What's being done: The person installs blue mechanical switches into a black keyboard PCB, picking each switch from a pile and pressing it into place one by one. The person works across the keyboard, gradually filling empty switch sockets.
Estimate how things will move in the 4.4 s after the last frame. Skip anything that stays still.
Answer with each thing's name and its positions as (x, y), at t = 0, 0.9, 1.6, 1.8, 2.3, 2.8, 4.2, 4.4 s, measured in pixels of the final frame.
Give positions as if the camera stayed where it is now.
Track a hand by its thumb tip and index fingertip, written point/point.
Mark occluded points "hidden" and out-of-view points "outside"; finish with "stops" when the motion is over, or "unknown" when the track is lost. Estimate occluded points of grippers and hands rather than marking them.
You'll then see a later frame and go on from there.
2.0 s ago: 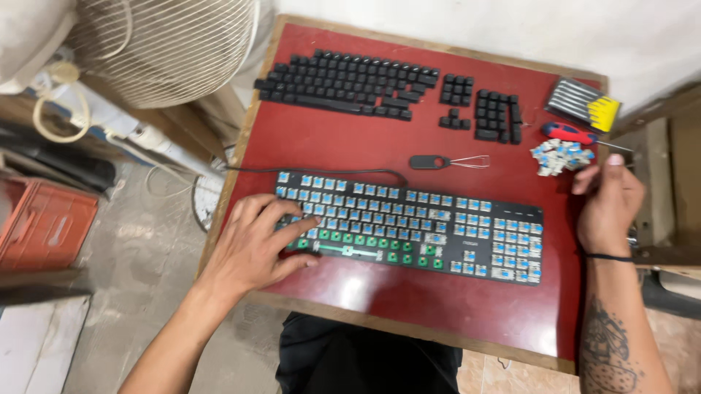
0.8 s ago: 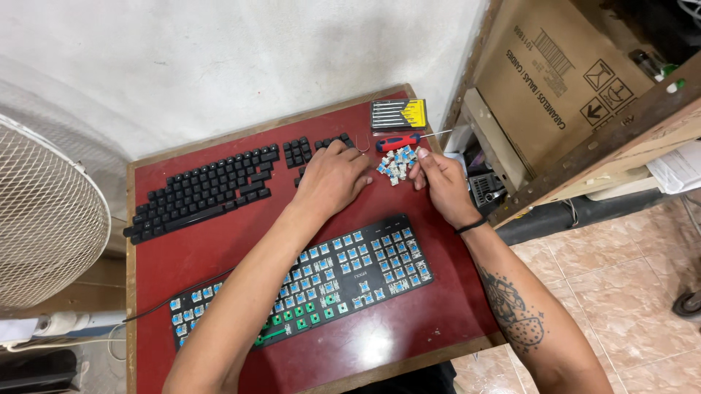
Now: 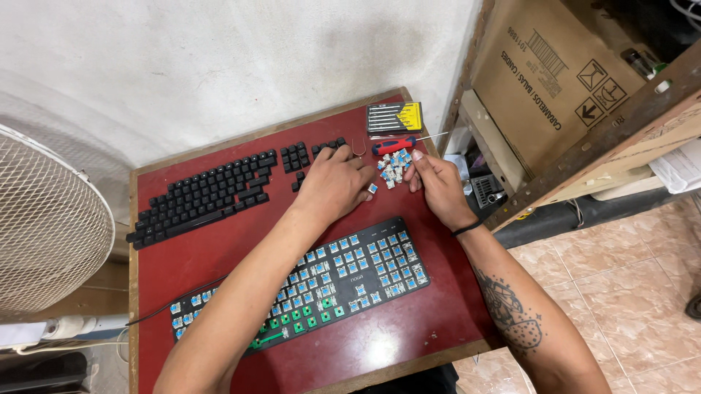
blue mechanical switch: (372, 188) (239, 282) (232, 340) (235, 339) (225, 342) (226, 342) (235, 336) (235, 336)
left hand: (365, 194)/(363, 176) (218, 294)/(213, 290) (214, 352)/(211, 350) (216, 351)/(213, 347) (219, 387)/(198, 348) (223, 390)/(205, 356) (226, 363)/(182, 327) (239, 335)/(209, 297)

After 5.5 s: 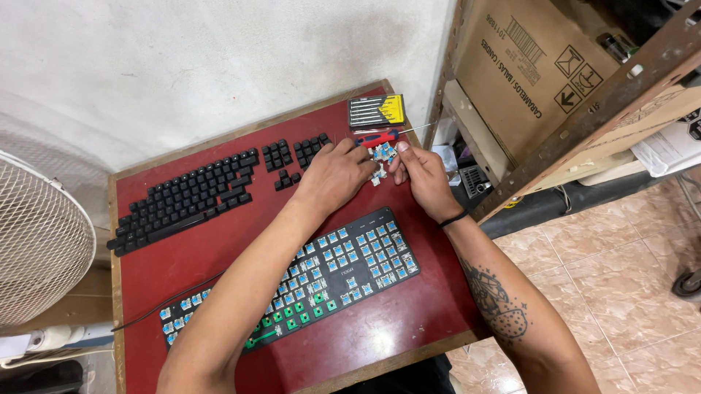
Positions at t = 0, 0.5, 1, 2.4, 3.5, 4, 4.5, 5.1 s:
blue mechanical switch: hidden (351, 183) (321, 227) (227, 339) (235, 340) stops
blue mechanical switch: hidden hidden hidden hidden hidden (342, 191) (363, 180) (355, 188)
left hand: (369, 175)/(369, 168) (343, 186)/(345, 183) (312, 224)/(316, 226) (136, 275)/(149, 276) (127, 273)/(137, 272) stops
right hand: (404, 145)/(392, 170) (374, 170)/(372, 176) (329, 230)/(319, 223) (230, 346)/(239, 338) (238, 340)/(241, 326) (347, 231)/(350, 225) (368, 189)/(369, 172) (363, 193)/(359, 176)

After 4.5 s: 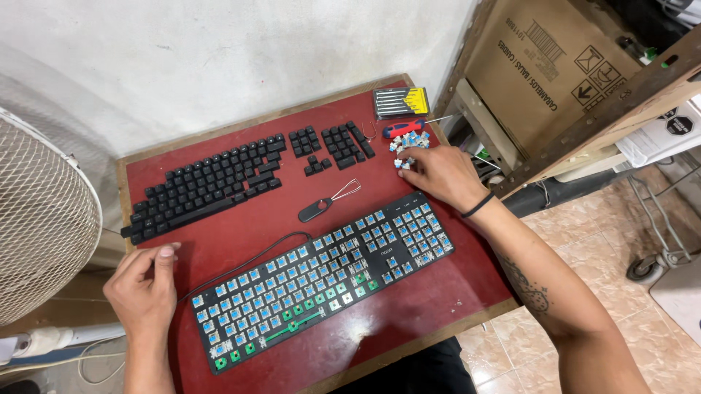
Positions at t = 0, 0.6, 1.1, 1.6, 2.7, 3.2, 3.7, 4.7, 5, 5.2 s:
blue mechanical switch: (399, 163) (389, 171) (382, 178) (330, 246) (287, 312) stops
left hand: (166, 245)/(174, 249) (165, 247)/(173, 250) (168, 246)/(179, 250) (166, 248)/(172, 253) (169, 254)/(179, 257) (175, 250)/(180, 256) (193, 251)/(205, 255) (174, 250)/(204, 263) (162, 255)/(185, 269) (164, 256)/(188, 267)
right hand: (403, 171)/(402, 156) (396, 176)/(390, 160) (387, 187)/(387, 180) (342, 251)/(342, 249) (295, 320)/(311, 315) (319, 299)/(316, 288) (408, 206)/(404, 197) (419, 159)/(415, 154) (405, 154)/(402, 142) (405, 158)/(403, 146)

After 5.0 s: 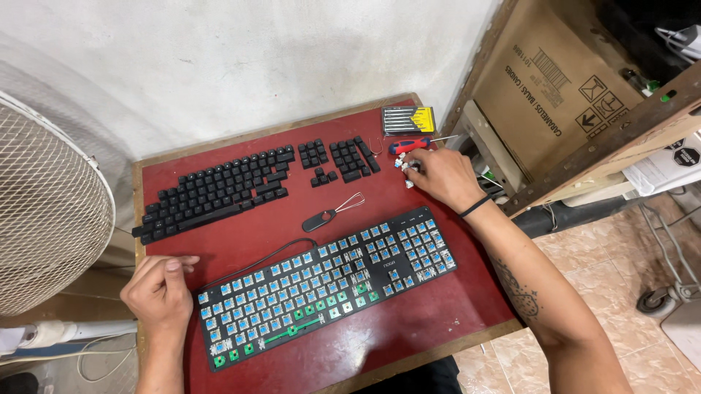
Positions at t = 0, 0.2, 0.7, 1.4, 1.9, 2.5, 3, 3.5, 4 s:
blue mechanical switch: (406, 166) (406, 168) (384, 194) (319, 263) (302, 308) stops
left hand: (171, 255)/(192, 270) (172, 256)/(194, 268) (177, 256)/(200, 270) (174, 260)/(191, 265) (170, 260)/(189, 267) (170, 261)/(189, 268) (171, 262)/(191, 268) (182, 257)/(209, 265) (180, 254)/(224, 255)
right hand: (411, 169)/(409, 158) (411, 174)/(409, 162) (385, 201)/(383, 192) (315, 275)/(312, 269) (296, 322)/(298, 315) (292, 324)/(294, 322) (297, 321)/(300, 317) (338, 279)/(335, 268) (442, 207)/(439, 200)

